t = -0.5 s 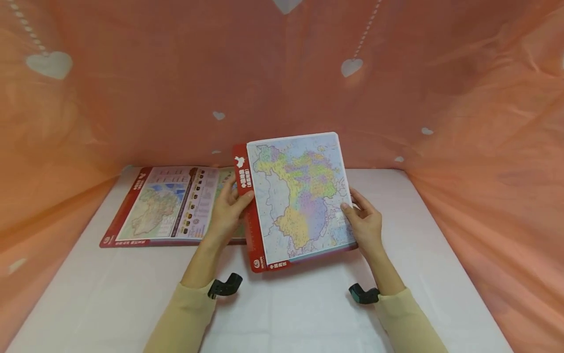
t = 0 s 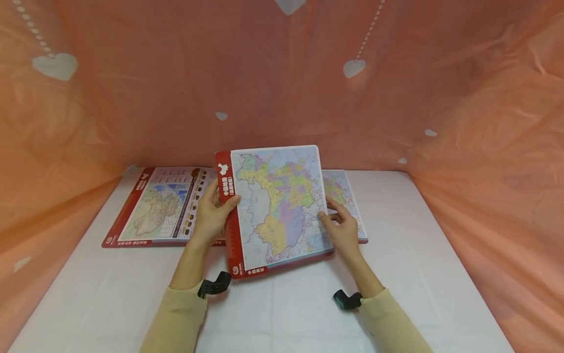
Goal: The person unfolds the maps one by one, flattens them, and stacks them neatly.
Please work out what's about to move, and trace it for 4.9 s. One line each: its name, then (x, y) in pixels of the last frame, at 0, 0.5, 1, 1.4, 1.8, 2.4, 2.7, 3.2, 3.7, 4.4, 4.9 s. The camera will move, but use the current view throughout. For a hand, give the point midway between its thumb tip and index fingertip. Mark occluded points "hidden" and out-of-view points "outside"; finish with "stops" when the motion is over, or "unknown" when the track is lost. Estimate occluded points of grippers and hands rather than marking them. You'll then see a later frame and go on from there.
red-edged folding map of China: (275, 210) (275, 215) (277, 211) (277, 210) (281, 211) (280, 210) (279, 210) (279, 207) (275, 205) (278, 204) (296, 203)
left hand: (230, 183) (229, 188) (226, 185) (226, 187) (227, 188) (227, 189) (226, 189) (217, 186) (208, 185) (198, 187) (198, 187)
right hand: (320, 205) (319, 210) (323, 209) (324, 208) (326, 207) (326, 206) (325, 205) (336, 199) (339, 198) (357, 200) (395, 204)

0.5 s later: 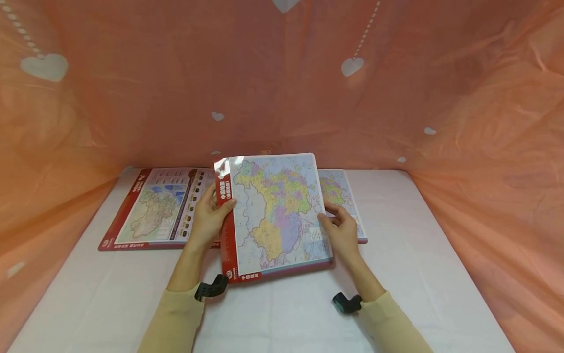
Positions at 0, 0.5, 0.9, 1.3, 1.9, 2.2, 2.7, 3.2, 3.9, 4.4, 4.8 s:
red-edged folding map of China: (273, 216) (275, 212) (275, 211) (279, 211) (278, 211) (277, 211) (277, 208) (273, 206) (277, 204) (294, 204) (300, 204)
left hand: (227, 189) (223, 186) (223, 188) (224, 189) (224, 190) (223, 190) (214, 187) (206, 186) (195, 188) stops
right hand: (318, 210) (322, 210) (322, 209) (325, 207) (324, 206) (324, 205) (335, 199) (337, 198) (356, 200) (394, 204) (443, 203)

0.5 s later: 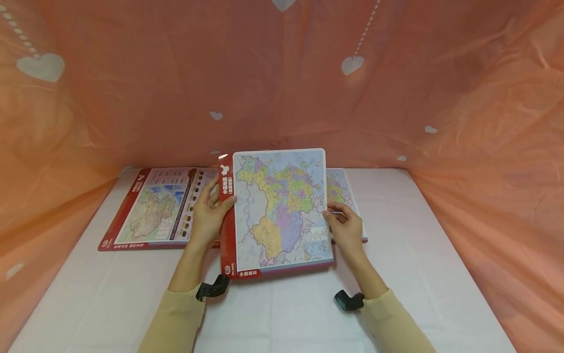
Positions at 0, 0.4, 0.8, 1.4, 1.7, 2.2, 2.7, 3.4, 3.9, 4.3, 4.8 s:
red-edged folding map of China: (275, 212) (275, 211) (279, 211) (278, 211) (277, 211) (277, 208) (273, 205) (277, 204) (294, 203) (300, 204) (287, 216)
left hand: (223, 186) (222, 188) (224, 189) (224, 190) (223, 190) (214, 187) (205, 186) (195, 188) (194, 188) (193, 188) (113, 194)
right hand: (322, 209) (322, 208) (325, 207) (325, 205) (324, 204) (335, 199) (338, 198) (356, 200) (395, 203) (443, 203) (452, 200)

